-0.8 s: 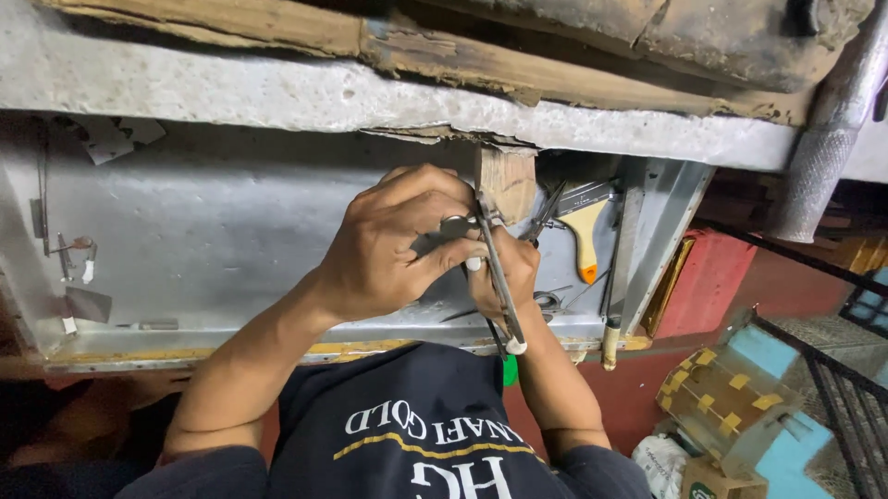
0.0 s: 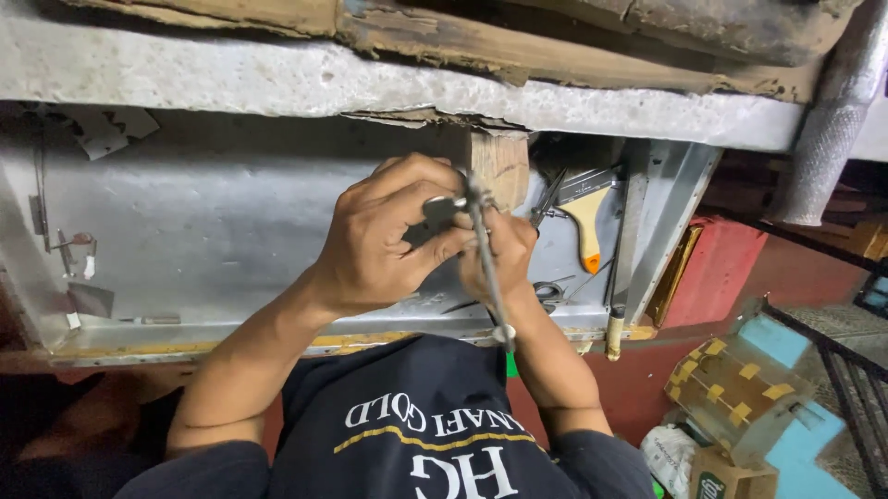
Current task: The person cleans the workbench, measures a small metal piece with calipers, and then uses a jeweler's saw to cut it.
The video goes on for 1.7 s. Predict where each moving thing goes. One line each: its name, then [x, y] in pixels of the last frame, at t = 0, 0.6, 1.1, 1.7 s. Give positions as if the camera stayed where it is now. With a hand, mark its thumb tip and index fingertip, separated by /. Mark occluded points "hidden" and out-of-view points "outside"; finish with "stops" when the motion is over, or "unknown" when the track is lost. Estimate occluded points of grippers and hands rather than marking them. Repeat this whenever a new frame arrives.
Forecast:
jeweler's saw: [486, 263] [486, 263] [484, 262] [495, 298]
small flat metal piece: [438, 213] [443, 215] [437, 214] [448, 247]
left hand: [473, 229]/[460, 212] [475, 230]/[463, 210] [476, 229]/[466, 210] [478, 229]/[465, 230]

